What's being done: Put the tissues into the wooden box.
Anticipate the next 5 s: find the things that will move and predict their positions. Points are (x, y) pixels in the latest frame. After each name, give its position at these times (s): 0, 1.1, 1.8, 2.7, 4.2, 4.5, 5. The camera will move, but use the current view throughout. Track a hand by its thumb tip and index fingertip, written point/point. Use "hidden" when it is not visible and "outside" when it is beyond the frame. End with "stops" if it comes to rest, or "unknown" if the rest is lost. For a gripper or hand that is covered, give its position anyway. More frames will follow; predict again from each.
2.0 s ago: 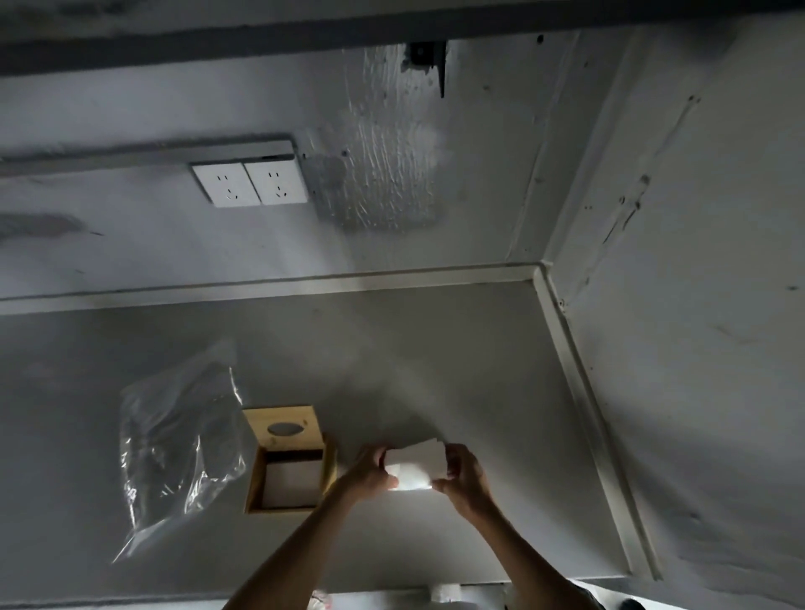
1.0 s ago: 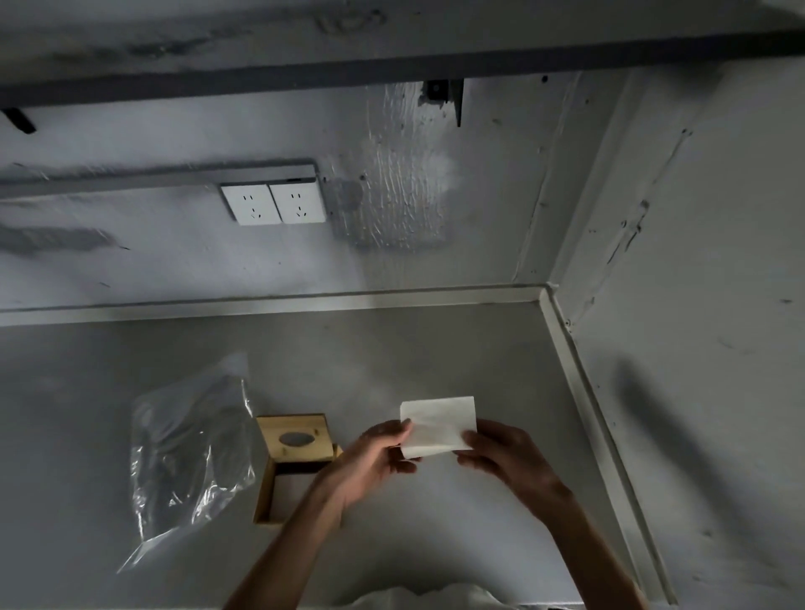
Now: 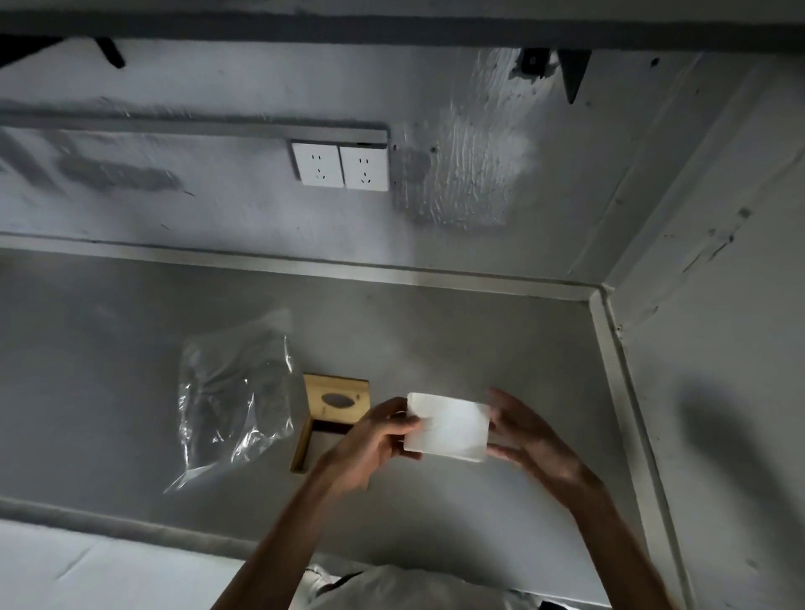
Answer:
white tissue stack: (448, 426) (314, 452) (324, 455) (328, 452) (319, 450) (319, 450) hidden
wooden tissue box with lid: (330, 424) (337, 437) (339, 436) (336, 435) (327, 433) (323, 444) (336, 450)
left hand: (417, 424)/(429, 411) (289, 466)/(289, 462) (295, 467)/(295, 466) (305, 469)/(315, 434) (303, 390)/(306, 391) (293, 381)/(305, 395) (301, 462)/(301, 424)
right hand: (490, 415)/(481, 391) (325, 439)/(317, 424) (330, 445)/(331, 432) (354, 483)/(356, 456) (354, 392)/(371, 383) (381, 391)/(355, 403) (351, 468)/(375, 440)

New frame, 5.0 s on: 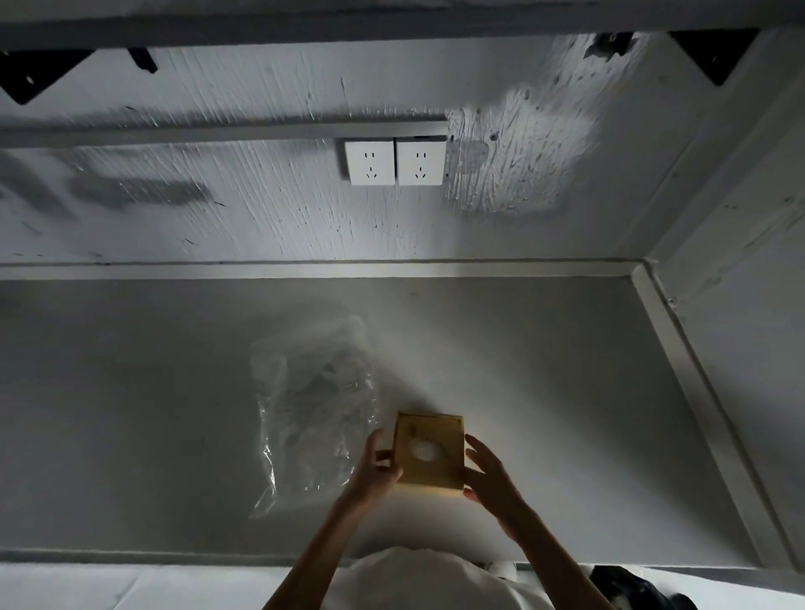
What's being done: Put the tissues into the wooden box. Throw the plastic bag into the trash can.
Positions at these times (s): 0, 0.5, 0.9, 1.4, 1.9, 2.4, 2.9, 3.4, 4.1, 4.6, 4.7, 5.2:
wooden tissue box with lid: (429, 454) (429, 452) (452, 367) (452, 336) stops
clear plastic bag: (314, 413) (314, 413) (314, 413) (314, 413) (314, 413) (318, 421) (351, 424) (323, 424) (535, 439) (624, 480) (592, 472) (680, 452)
left hand: (399, 471)/(389, 432) (416, 458)/(416, 440) (433, 352)/(429, 351) (434, 336)/(439, 326) (401, 349)/(389, 337) (291, 489)/(282, 505) (287, 461)/(282, 452) (256, 441)/(259, 408) (249, 382)/(259, 344) (776, 265)/(802, 206) outside unknown
right hand: (454, 471)/(465, 440) (464, 452)/(446, 452) (477, 359)/(464, 360) (470, 344)/(461, 331) (479, 366)/(485, 365) (376, 458)/(379, 460) (402, 506)/(409, 506) (314, 391)/(309, 361) (689, 356)/(704, 398) unknown

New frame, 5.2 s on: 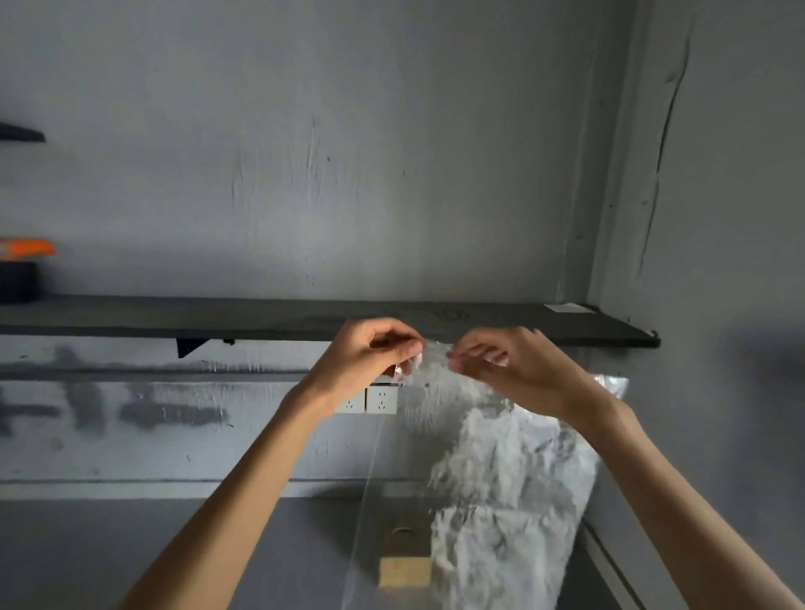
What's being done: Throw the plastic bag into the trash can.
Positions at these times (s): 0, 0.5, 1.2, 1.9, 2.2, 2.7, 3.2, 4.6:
clear plastic bag: (475, 488) (483, 459) (449, 505) (451, 498) (456, 484) (472, 458) (491, 458) (484, 465)
left hand: (415, 348)/(421, 345) (401, 423)/(411, 427) (359, 458)/(367, 463) (365, 431)/(371, 402) (362, 421)/(372, 398) (365, 418)/(352, 351) (379, 411)/(393, 421) (407, 411)/(411, 384)
right hand: (449, 362)/(450, 362) (489, 302)/(494, 267) (546, 481)/(536, 468) (564, 445)/(552, 415) (568, 438)/(556, 409) (578, 427)/(600, 359) (589, 436)/(610, 460) (539, 392)/(521, 362)

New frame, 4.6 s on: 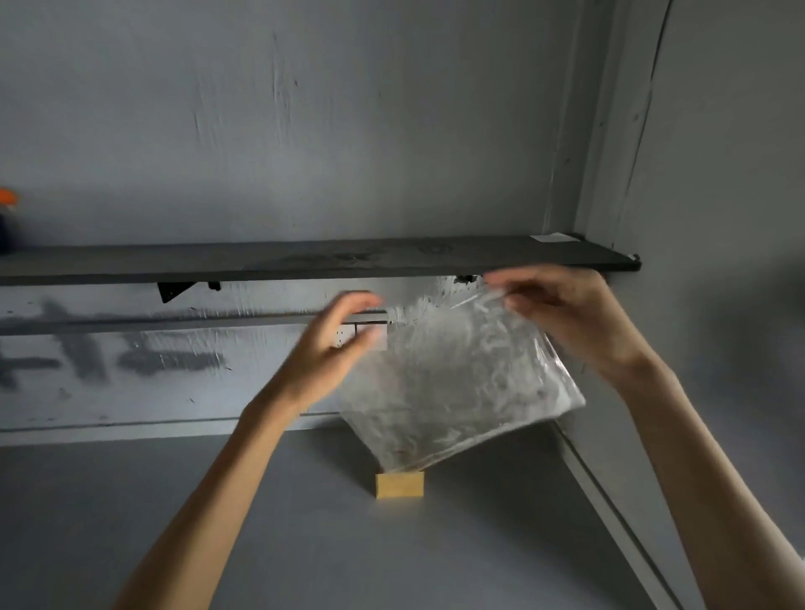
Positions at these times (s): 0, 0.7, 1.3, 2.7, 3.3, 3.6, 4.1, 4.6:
clear plastic bag: (458, 380) (420, 336) (429, 351) (440, 367) (591, 456) outside outside outside
left hand: (380, 332)/(384, 307) (382, 316)/(384, 309) (354, 348)/(364, 329) (358, 355)/(373, 330) (496, 386)/(517, 399) (790, 565)/outside outside outside
right hand: (506, 306)/(488, 276) (484, 332)/(475, 341) (493, 352)/(482, 343) (500, 361)/(478, 337) (660, 425)/(667, 408) outside outside outside

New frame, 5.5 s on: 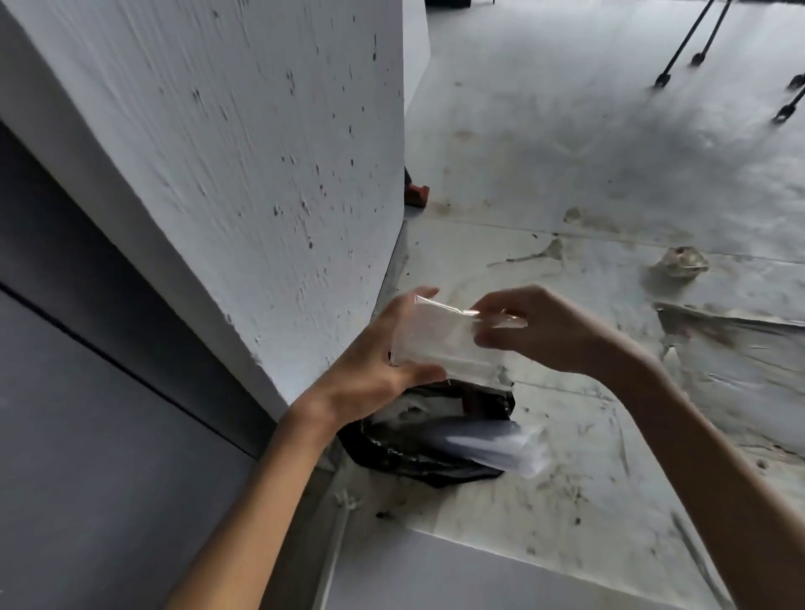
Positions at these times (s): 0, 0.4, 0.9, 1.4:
clear plastic bag: (450, 340) (428, 329) hidden hidden
left hand: (445, 367)/(444, 294) (415, 342)/(408, 294) (360, 406)/(362, 384) (366, 400)/(367, 383)
right hand: (475, 338)/(465, 326) (469, 315)/(453, 321) (419, 429)/(419, 403) (383, 430)/(415, 433)

